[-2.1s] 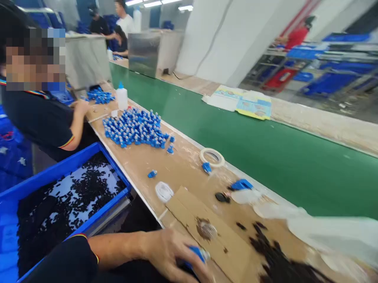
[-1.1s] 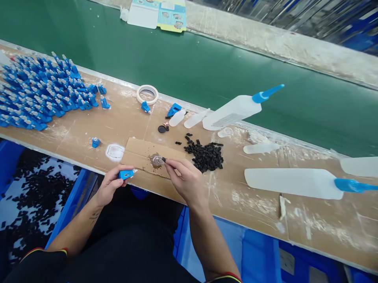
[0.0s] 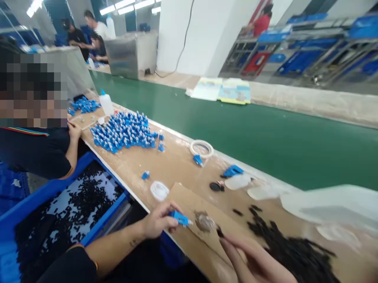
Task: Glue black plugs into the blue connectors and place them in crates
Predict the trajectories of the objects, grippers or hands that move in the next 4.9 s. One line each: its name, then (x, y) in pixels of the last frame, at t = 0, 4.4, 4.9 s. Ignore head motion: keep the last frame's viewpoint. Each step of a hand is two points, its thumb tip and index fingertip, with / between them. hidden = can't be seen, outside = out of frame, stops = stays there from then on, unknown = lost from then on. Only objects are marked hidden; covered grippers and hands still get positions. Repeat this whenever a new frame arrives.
left hand: (176, 221)/(178, 213) (148, 174)/(151, 168) (142, 180)/(145, 173)

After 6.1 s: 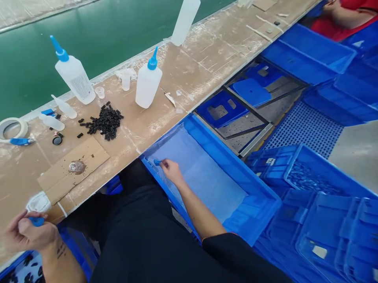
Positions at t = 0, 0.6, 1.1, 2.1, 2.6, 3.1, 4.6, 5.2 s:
blue connector with white tip: (37, 222) (40, 215) (34, 229) (32, 236) (51, 229) (70, 221) (57, 214) (61, 205)
small black plug: hidden hidden hidden (72, 159) hidden hidden (75, 176) (68, 177)
left hand: (32, 220)/(29, 214) (35, 211)/(35, 209) (33, 221)/(39, 214) (41, 224)/(28, 220) (82, 201)/(93, 193) (68, 216)/(80, 204) (46, 221)/(58, 207) (46, 211)/(68, 197)
right hand: (161, 163)/(162, 167) (155, 171)/(155, 172) (155, 175)/(155, 174) (73, 159)/(70, 161) unknown

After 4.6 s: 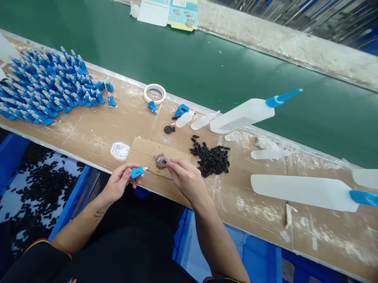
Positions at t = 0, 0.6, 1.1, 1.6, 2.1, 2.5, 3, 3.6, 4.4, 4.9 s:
blue connector with white tip: (138, 172) (152, 175) (156, 178) (156, 189) (168, 216) hidden hidden hidden hidden hidden
small black plug: (165, 161) (183, 169) (160, 181) hidden hidden hidden hidden hidden hidden hidden
left hand: (132, 169)/(140, 167) (147, 170)/(156, 173) (155, 174)/(164, 176) (155, 193)/(164, 189) (171, 217)/(174, 219) (195, 279)/(183, 263) (188, 270)/(186, 260) (205, 282)/outside (188, 253)/(197, 262) (188, 253)/(197, 263)
right hand: (169, 166)/(165, 166) (183, 173)/(184, 172) (164, 184)/(159, 185) (160, 191)/(162, 182) (197, 228)/(193, 219) outside outside (226, 257)/(227, 252) (195, 202)/(191, 196) (197, 205)/(196, 199)

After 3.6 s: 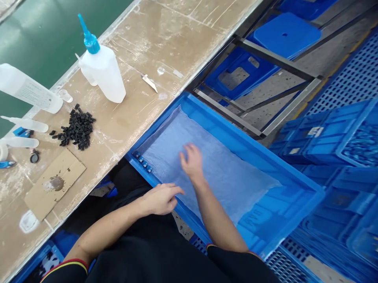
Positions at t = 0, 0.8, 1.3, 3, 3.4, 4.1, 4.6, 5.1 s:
left hand: (173, 197)/(184, 194) (154, 197)/(165, 191) stops
right hand: (182, 155)/(183, 149) (139, 155)/(135, 155) (141, 155)/(138, 154) (144, 156)/(138, 152) (153, 167)/(148, 163) (148, 162)/(141, 157) (149, 161)/(142, 156) (151, 164)/(146, 160)

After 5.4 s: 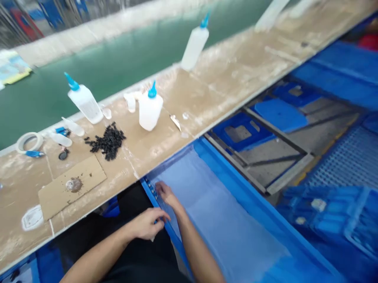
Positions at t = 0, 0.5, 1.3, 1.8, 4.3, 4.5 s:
blue connector with white tip: hidden hidden (129, 204) (176, 205) hidden hidden
right hand: (158, 189)/(155, 188) (159, 189)/(155, 186) (136, 207)/(136, 203) (177, 208)/(177, 209) unknown

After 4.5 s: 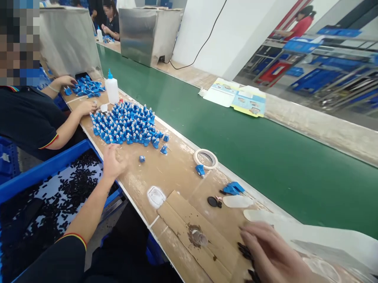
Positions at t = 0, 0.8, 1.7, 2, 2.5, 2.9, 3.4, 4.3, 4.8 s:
bunch of blue connectors: (141, 132) (141, 132) (139, 137) (140, 140) (140, 146) (140, 146) (141, 145) (142, 149) (152, 154)
left hand: (129, 155)/(122, 144) (119, 145)/(109, 132) (120, 136)/(115, 133) (123, 134)/(120, 132) (124, 132)/(122, 131) (126, 129)/(124, 127) (128, 128)/(124, 126) (134, 131)/(134, 128) (141, 138)/(141, 136)
right hand: (228, 219)/(225, 219) (164, 141)/(166, 137) (156, 128)/(153, 133) (153, 126)/(151, 125) (151, 126)/(148, 127) (146, 121)/(143, 121) (142, 122)/(140, 120) (140, 127)/(138, 127) (145, 134)/(142, 134)

